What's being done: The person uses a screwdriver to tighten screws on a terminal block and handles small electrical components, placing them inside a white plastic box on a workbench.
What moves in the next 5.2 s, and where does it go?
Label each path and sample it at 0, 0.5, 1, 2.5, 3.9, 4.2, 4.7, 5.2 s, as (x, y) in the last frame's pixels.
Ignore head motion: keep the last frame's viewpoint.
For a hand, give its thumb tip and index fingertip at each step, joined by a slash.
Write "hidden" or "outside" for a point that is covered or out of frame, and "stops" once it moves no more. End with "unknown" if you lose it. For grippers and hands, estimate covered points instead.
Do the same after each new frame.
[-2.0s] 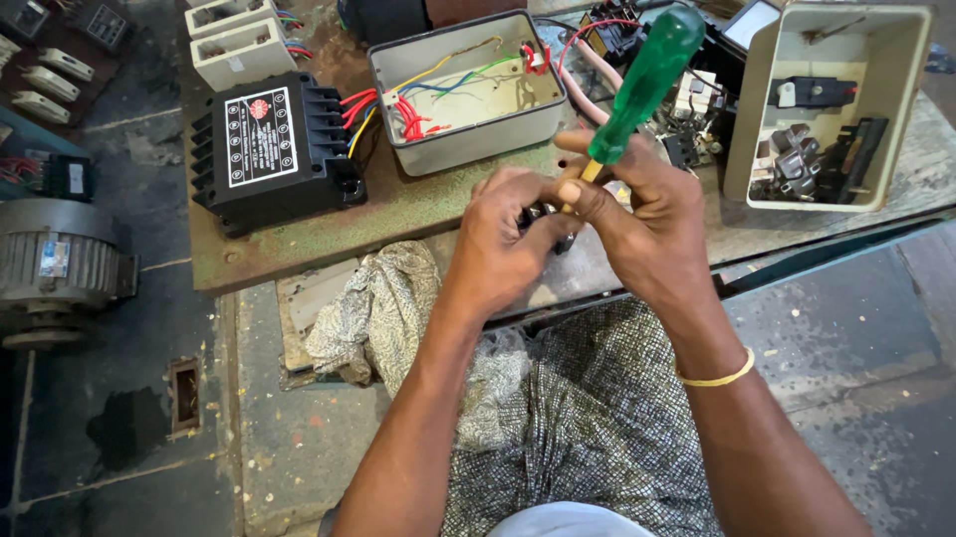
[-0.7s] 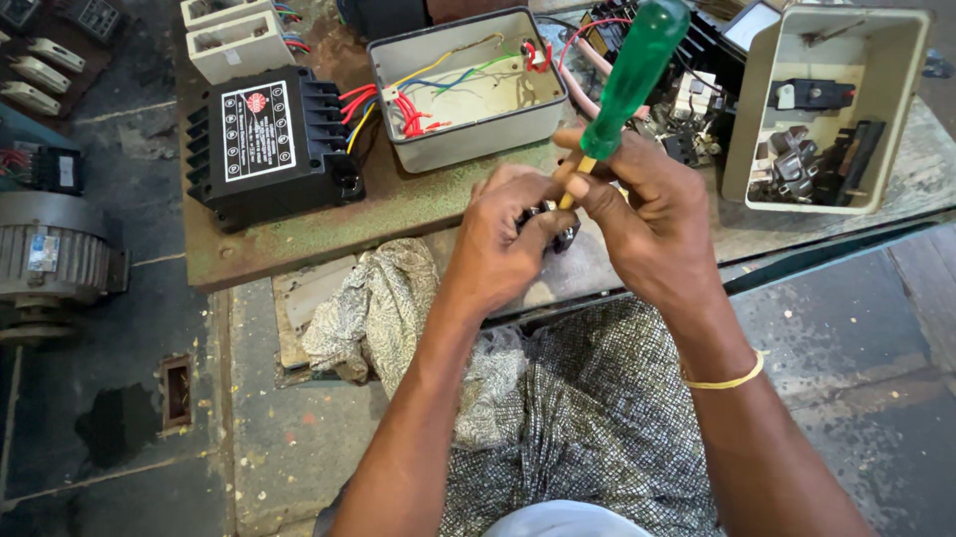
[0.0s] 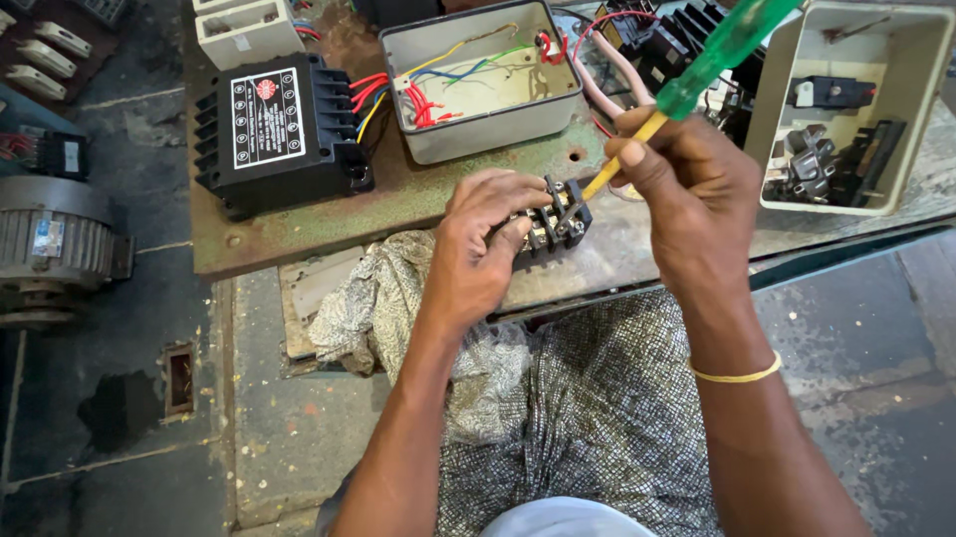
green-handled screwdriver: (668, 109) (632, 124) (609, 122) (589, 125) (575, 140) (571, 150) (591, 159) (562, 164)
left hand: (522, 228)/(542, 205) (526, 226)/(545, 216) (529, 226)/(546, 218) (529, 243)/(543, 225) (549, 255)/(541, 230) (546, 250)/(541, 226) (543, 249)/(536, 231) (538, 257)/(535, 200)
right hand: (624, 144)/(623, 122) (600, 160)/(594, 135) (584, 163)/(574, 136) (568, 167)/(558, 146) (560, 182)/(550, 157) (555, 188)/(548, 166) outside/(623, 27) outside/(595, 97)

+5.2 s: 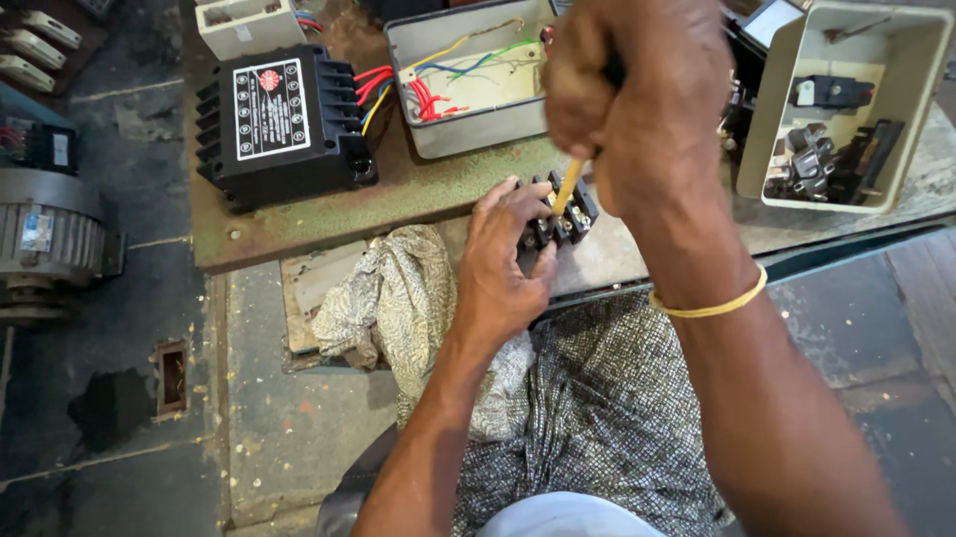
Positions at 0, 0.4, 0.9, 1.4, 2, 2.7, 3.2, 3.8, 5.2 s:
green-handled screwdriver: (584, 149) (606, 150) (638, 127) (619, 158) (624, 155) (594, 146) (595, 141) (583, 143) (619, 115)
left hand: (546, 249)/(545, 192) (549, 253)/(528, 192) (549, 248)/(516, 176) (551, 252)/(516, 173) (531, 239)/(524, 178) (573, 193)/(579, 182) (564, 201)/(573, 188) (563, 203)/(572, 159) (504, 241)/(534, 224)
right hand: outside/(617, 84) outside/(629, 79) outside/(639, 104) outside/(645, 82) outside/(656, 110) (560, 170)/(572, 135) (571, 168)/(576, 117) (563, 176)/(563, 151) (586, 147)/(589, 131)

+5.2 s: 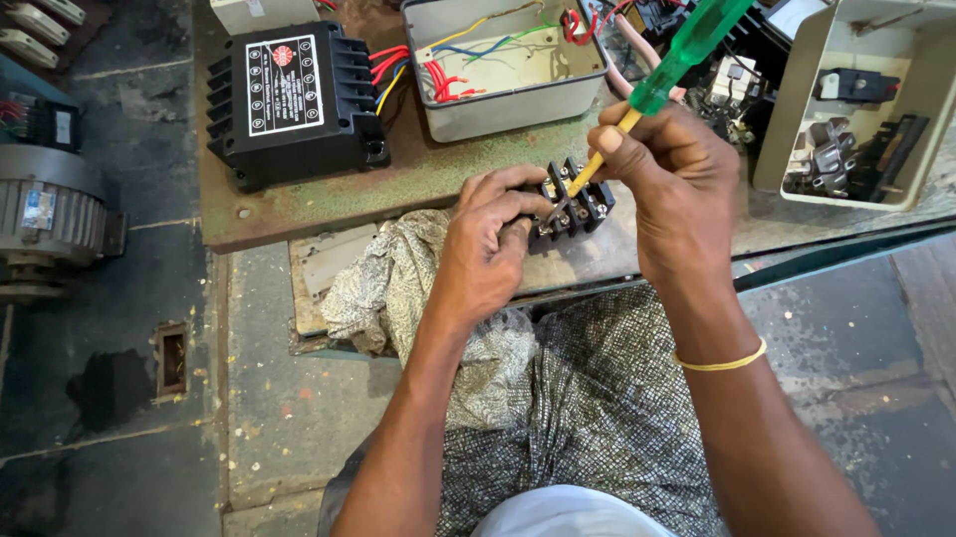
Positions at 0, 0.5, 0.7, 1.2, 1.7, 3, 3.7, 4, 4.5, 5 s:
green-handled screwdriver: (644, 101) (629, 106) (617, 115) (702, 75) (717, 86) (702, 108) (760, 116) (703, 108) (692, 95) (704, 90)
left hand: (516, 230)/(548, 213) (518, 229)/(550, 215) (520, 231)/(547, 216) (543, 228)/(561, 192) (601, 228)/(596, 184) (605, 219)/(600, 192) (608, 220)/(598, 189) (606, 218)/(599, 190) (606, 228)/(597, 173) (606, 226)/(594, 169)
right hand: (608, 135)/(610, 118) (589, 143)/(600, 133) (578, 148)/(587, 137) (647, 109)/(657, 102) (670, 115)/(680, 104) (652, 141)/(649, 125) (701, 136)/(690, 129) (653, 139)/(661, 113) (653, 137)/(656, 103) (656, 133)/(659, 103)

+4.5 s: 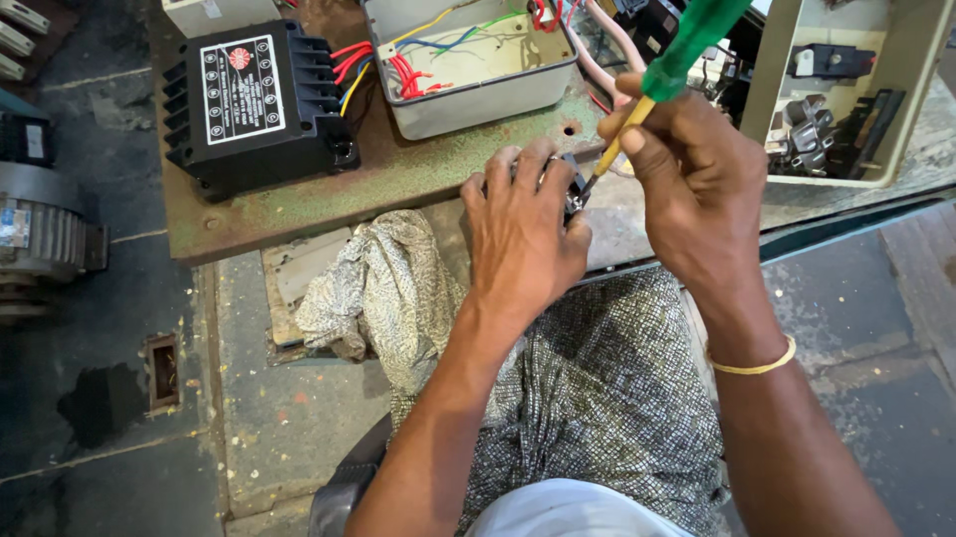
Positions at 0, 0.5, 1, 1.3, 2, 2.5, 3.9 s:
green-handled screwdriver: (659, 87) (671, 81) (667, 96) (669, 89) (662, 93) (658, 92) (652, 158)
right hand: (621, 133)/(623, 97) (623, 129)/(626, 97) (617, 134)/(624, 110) (622, 134)/(625, 101) (617, 134)/(624, 103) (620, 138)/(626, 106) (668, 188)/(674, 166)

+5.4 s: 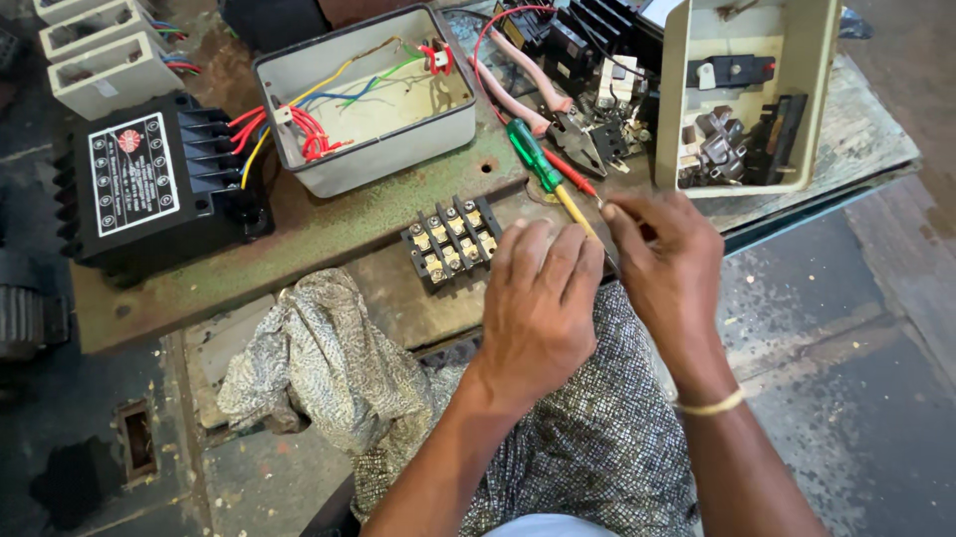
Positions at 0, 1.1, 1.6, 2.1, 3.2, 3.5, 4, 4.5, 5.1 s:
left hand: (586, 272)/(593, 235) (481, 288)/(454, 223) (480, 289)/(451, 224) (479, 291)/(453, 228) (490, 283)/(478, 226) (496, 279)/(479, 221) (495, 276)/(472, 215) (486, 279)/(480, 220) (483, 279)/(491, 230)
right hand: (612, 216)/(611, 205) (502, 271)/(485, 242) (492, 270)/(474, 239) (497, 277)/(482, 257) (505, 285)/(498, 264) (506, 290)/(506, 259) (505, 293)/(507, 253) (491, 298)/(485, 253) (507, 253)/(514, 251)

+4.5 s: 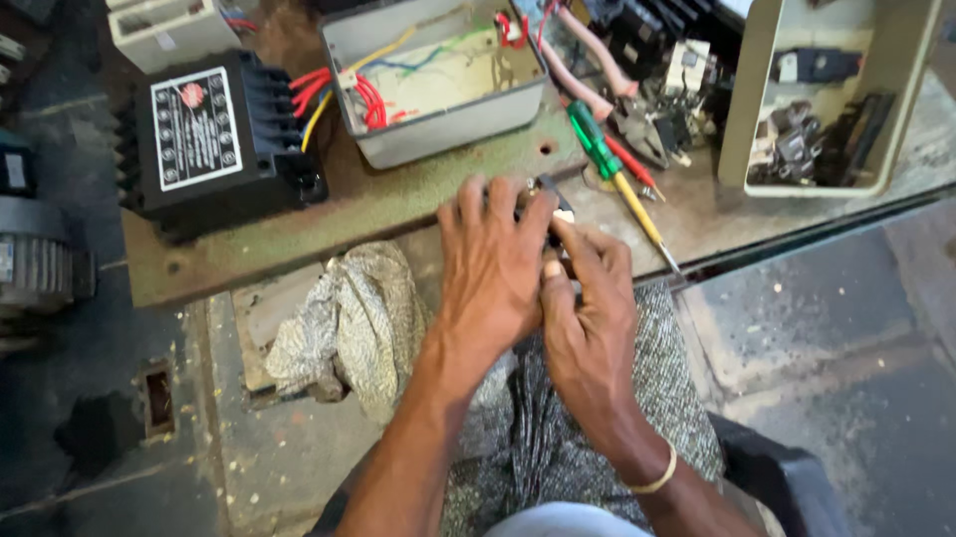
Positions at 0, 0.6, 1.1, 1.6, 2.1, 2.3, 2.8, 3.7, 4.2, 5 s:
green-handled screwdriver: (612, 170) (612, 170) (612, 170) (612, 170) (612, 170) (612, 170) (609, 175) (688, 120) (632, 126) (606, 134)
small metal contact plate: (563, 216) (564, 223) (615, 217) (672, 211) (672, 211) (672, 211) hidden hidden hidden hidden
left hand: (550, 255)/(552, 193) (548, 254)/(564, 204) (552, 259)/(546, 193) (541, 271)/(531, 212) (534, 262)/(528, 202) (537, 270)/(535, 213) (540, 254)/(533, 223) (549, 260)/(538, 223) (546, 263)/(539, 227) (544, 261)/(532, 219)
right hand: (559, 274)/(555, 227) (574, 230)/(580, 229) (682, 220)/(692, 215) (584, 260)/(579, 238) (557, 248)/(550, 233) (567, 249)/(558, 224) (629, 224)/(652, 226) (600, 174)/(606, 166) (567, 194)/(582, 175) (556, 198)/(556, 135)

